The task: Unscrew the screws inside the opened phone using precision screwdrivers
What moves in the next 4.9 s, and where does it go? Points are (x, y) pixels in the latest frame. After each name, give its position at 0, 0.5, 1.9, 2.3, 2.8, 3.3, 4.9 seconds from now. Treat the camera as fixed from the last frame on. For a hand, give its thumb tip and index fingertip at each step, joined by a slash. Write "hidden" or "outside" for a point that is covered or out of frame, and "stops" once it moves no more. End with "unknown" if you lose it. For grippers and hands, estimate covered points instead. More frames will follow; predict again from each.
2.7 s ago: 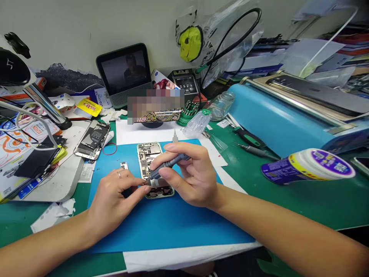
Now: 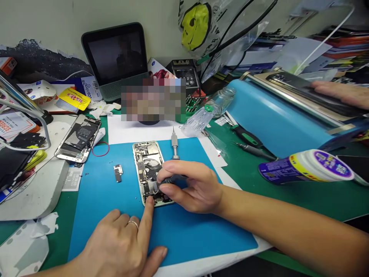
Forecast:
dark blue-gray precision screwdriver: (172, 181) (168, 186) (165, 191) (163, 191) (164, 193) (161, 192) hidden
left hand: (165, 244)/(154, 203) (165, 244)/(154, 202) (164, 243)/(152, 211) (166, 245)/(153, 212) (166, 246)/(152, 213) (167, 246)/(151, 213) (168, 246)/(156, 225)
right hand: (162, 189)/(166, 167) (170, 191)/(159, 173) (168, 202)/(153, 187) (164, 202)/(154, 190) (166, 208)/(155, 189) (164, 203)/(153, 191) (174, 216)/(159, 218)

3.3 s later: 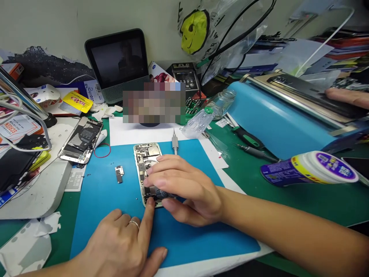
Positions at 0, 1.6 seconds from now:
left hand: (167, 246)/(152, 214) (168, 246)/(157, 225)
right hand: (163, 203)/(153, 191) (173, 215)/(158, 217)

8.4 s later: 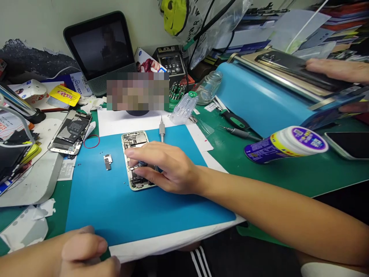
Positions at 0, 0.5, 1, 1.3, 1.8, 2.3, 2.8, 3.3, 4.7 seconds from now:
dark blue-gray precision screwdriver: (147, 165) (147, 166) (141, 165) (140, 164) (141, 166) (134, 172) (137, 176) (147, 154) (149, 150)
right hand: (137, 171)/(125, 160) (137, 171)/(124, 159) (135, 172)/(123, 158) (136, 172)/(124, 160) (137, 174)/(126, 155) (132, 181)/(138, 178) (131, 184)/(141, 184) (141, 159)/(154, 149) (145, 152)/(159, 139)

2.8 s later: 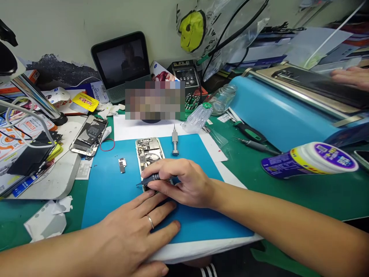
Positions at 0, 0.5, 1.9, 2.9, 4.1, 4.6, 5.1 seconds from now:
dark blue-gray precision screwdriver: (156, 179) (167, 159) (170, 155) (169, 158) stops
left hand: (168, 270)/(179, 228) (136, 203)/(135, 197) (143, 179)/(145, 178) (142, 178)/(145, 180) (143, 179)/(145, 182) (145, 179)/(147, 184) (144, 180)/(146, 186)
right hand: (150, 186)/(160, 187) (160, 163)/(175, 154) (166, 157)/(180, 146) (162, 161)/(179, 148) stops

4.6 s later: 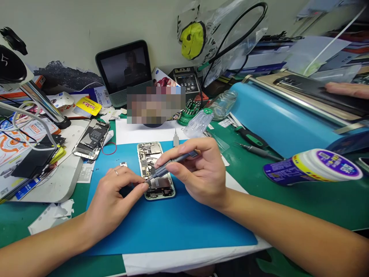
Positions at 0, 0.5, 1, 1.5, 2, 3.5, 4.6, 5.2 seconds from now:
dark blue-gray precision screwdriver: (172, 164) (172, 164) (171, 164) (171, 165) (168, 162) (154, 176) (142, 185) (144, 184)
left hand: (147, 183)/(149, 189) (146, 185)/(148, 191) (147, 185)/(148, 191) (147, 186)/(149, 192) (146, 184)/(148, 189) (165, 236)/(158, 198) (164, 233)/(156, 204) (160, 233)/(155, 211)
right hand: (167, 167)/(182, 155) (166, 167)/(181, 154) (166, 167)/(181, 155) (164, 167)/(178, 155) (164, 168)/(174, 151) (155, 182)/(146, 166) (150, 192)/(130, 178) (150, 192)/(129, 179)

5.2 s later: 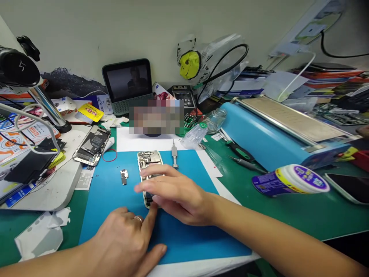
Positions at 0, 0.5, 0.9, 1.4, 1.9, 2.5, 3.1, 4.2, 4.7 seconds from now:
dark blue-gray precision screwdriver: (151, 191) (152, 190) (150, 192) (150, 192) (150, 192) (185, 151) (178, 151) stops
left hand: (161, 244)/(156, 221) (160, 244)/(156, 214) (162, 244)/(156, 218) (164, 244)/(159, 210) (164, 243)/(158, 210) (165, 241)/(162, 205) stops
right hand: (155, 199)/(139, 185) (153, 199)/(142, 179) (150, 203)/(140, 189) (155, 193)/(139, 184) (155, 194)/(140, 185) (181, 144)/(173, 139) (163, 145)/(166, 141) (162, 136)/(163, 125) (166, 133)/(165, 124)

